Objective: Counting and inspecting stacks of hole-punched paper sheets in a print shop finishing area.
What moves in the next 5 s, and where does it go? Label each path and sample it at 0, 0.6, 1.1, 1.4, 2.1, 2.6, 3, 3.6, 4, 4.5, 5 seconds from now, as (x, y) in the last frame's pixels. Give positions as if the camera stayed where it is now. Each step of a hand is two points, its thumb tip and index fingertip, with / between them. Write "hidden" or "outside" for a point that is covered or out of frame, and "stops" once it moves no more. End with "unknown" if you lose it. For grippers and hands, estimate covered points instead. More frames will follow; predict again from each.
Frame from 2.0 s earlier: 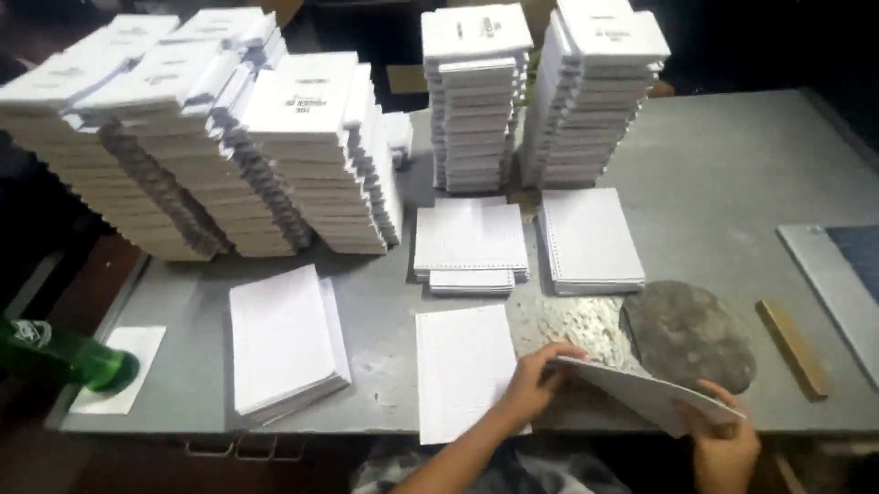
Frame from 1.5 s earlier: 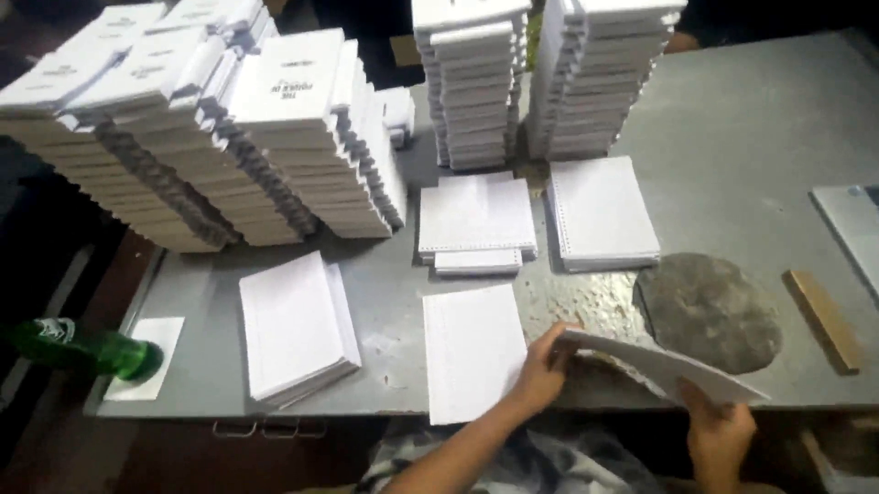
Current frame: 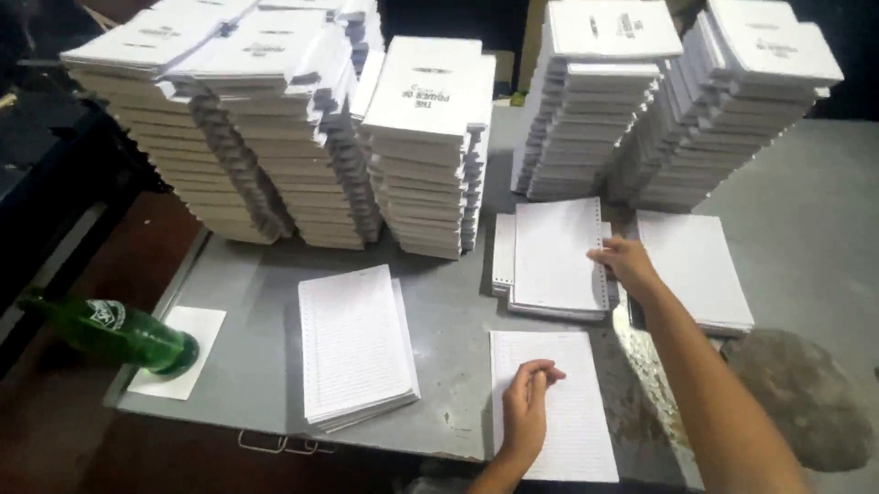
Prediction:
bundle of punched lined sheets: (555, 403) (555, 403) (555, 403) (555, 403) (567, 424) (569, 427) (575, 424) (567, 421) stops
left hand: (541, 372)/(554, 367) (542, 376)/(554, 370) (545, 380)/(555, 372) (554, 392)/(563, 385) (548, 393)/(560, 390) (552, 409)/(557, 380) (570, 412)/(562, 381) (555, 402)/(551, 373) (553, 401)/(554, 375) (558, 403)/(555, 375) (551, 401)/(555, 377)
right hand: (587, 253)/(593, 244) (588, 248)/(601, 244) (617, 491)/outside (592, 484)/(577, 493) (597, 429)/(591, 395) (559, 451)/(565, 390) stops

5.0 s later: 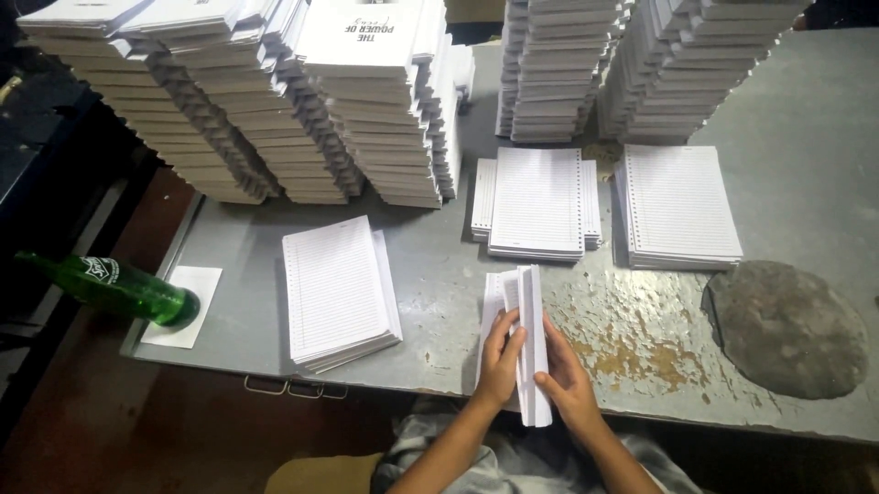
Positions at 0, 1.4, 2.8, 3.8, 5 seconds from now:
left hand: (522, 329)/(529, 308) (528, 330)/(529, 306) (529, 330)/(528, 304) (519, 328)/(509, 294) (529, 329)/(527, 301)

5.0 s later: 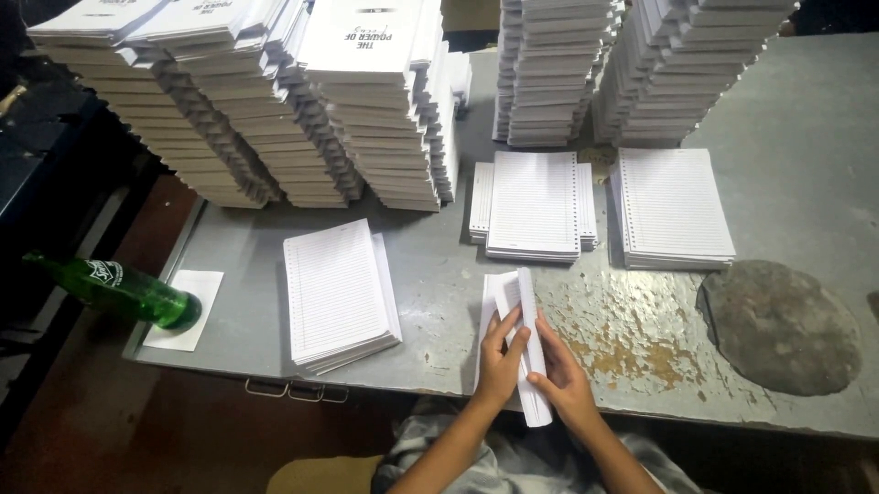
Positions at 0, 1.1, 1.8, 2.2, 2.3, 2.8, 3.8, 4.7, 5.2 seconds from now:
bundle of punched lined sheets: (529, 347) (530, 347) (530, 348) (529, 348) (530, 347) (525, 345) (599, 410) (723, 366) (597, 215)
left hand: (527, 328)/(524, 301) (526, 328)/(522, 303) (522, 328)/(522, 303) (525, 328)/(521, 299) (525, 328)/(521, 300) (516, 327)/(486, 290) (565, 385)/(563, 342) (629, 350)/(638, 326) (526, 309)/(554, 305)
right hand: (526, 376)/(537, 323) (525, 375)/(537, 322) (525, 376)/(534, 323) (526, 375)/(535, 323) (526, 375)/(535, 323) (538, 367)/(549, 319) (659, 416)/(639, 406) (747, 384)/(756, 402) (644, 234)/(649, 230)

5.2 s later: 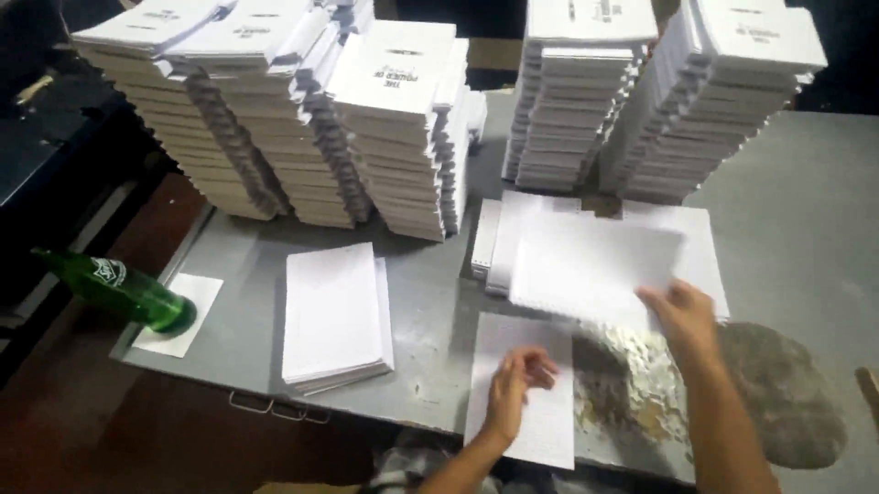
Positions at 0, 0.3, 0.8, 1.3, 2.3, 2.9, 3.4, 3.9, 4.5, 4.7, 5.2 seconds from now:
bundle of punched lined sheets: (593, 269) (538, 237) (534, 239) stops
sheaf of punched lined sheets: (525, 388) (525, 388) (525, 388) (525, 388) (536, 395) (526, 406) (525, 406) (523, 407) (532, 416) (528, 409) (564, 443)
batch of punched lined sheets: (694, 247) (694, 247) (694, 247) (694, 247) (694, 247) (694, 247) (662, 263) (665, 241) (533, 406) hidden hidden
left hand: (517, 357)/(545, 356) (534, 371)/(552, 377) (532, 371)/(550, 374) (531, 368)/(549, 373) (501, 386)/(481, 355) (500, 387)/(500, 363) (503, 388)/(504, 366) (493, 384)/(502, 363) (493, 378)/(501, 377) (491, 390)/(495, 386) (495, 422)/(489, 401)
right hand: (638, 293)/(643, 289) (575, 245)/(580, 240) (568, 245)/(588, 231) (588, 465)/outside (575, 438)/(567, 415) (615, 301)/(631, 315) (646, 305)/(644, 272) (695, 278)/(692, 261) (491, 479)/(484, 457) outside outside/(604, 473)

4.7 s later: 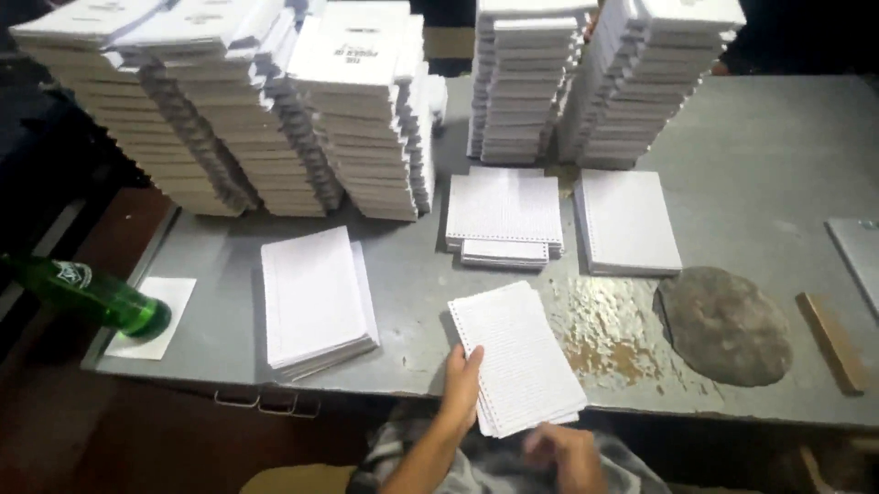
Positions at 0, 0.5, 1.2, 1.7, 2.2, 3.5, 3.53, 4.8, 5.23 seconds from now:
sheaf of punched lined sheets: (516, 361) (551, 388) (537, 365) (530, 346) (525, 359) (536, 359) (536, 359) (524, 356) (534, 339)
left hand: (480, 349)/(483, 346) (487, 377)/(480, 359) (495, 364)/(492, 342) (482, 346)/(479, 338) (487, 353)/(485, 345) (491, 358)/(484, 347) (491, 358)/(483, 347) (490, 364)/(474, 335) (449, 341)/(474, 335)
right hand: (548, 440)/(528, 450) (590, 433)/(591, 413) (575, 372)/(580, 333) (584, 364)/(598, 333) (568, 379)/(584, 333) (581, 373)/(621, 321) (577, 373)/(618, 321) (572, 379)/(567, 365) (567, 390)/(566, 366)

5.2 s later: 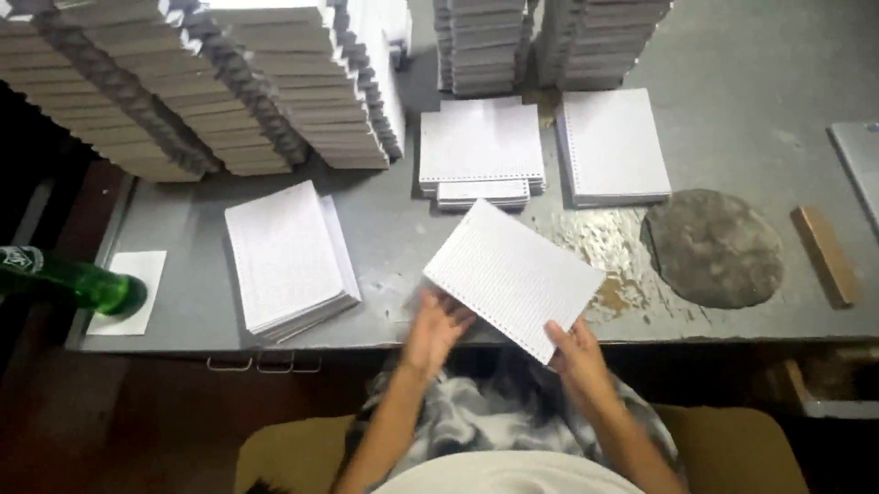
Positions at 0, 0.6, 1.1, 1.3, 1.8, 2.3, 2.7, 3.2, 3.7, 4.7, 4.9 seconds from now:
sheaf of punched lined sheets: (515, 280) (491, 323) (501, 335) (509, 333) (522, 326) (509, 323) (499, 317) (490, 296) stops
left hand: (427, 291)/(454, 282) (459, 331)/(461, 310) (460, 334)/(463, 314) (472, 335)/(466, 310) (486, 333)/(467, 314) (482, 334)/(453, 310) (471, 316)/(443, 293) (481, 269)/(481, 259) (478, 274)/(488, 273) (481, 278)/(487, 264) (484, 272)/(489, 262)
right hand: (550, 328)/(549, 304) (581, 322)/(534, 328) (540, 357)/(534, 339) (540, 355)/(540, 338) (553, 350)/(557, 341) (538, 348)/(550, 330) (528, 328)/(535, 310) (513, 304)/(530, 289) (527, 299)/(539, 288) (479, 318)/(500, 261) (472, 318)/(500, 258)

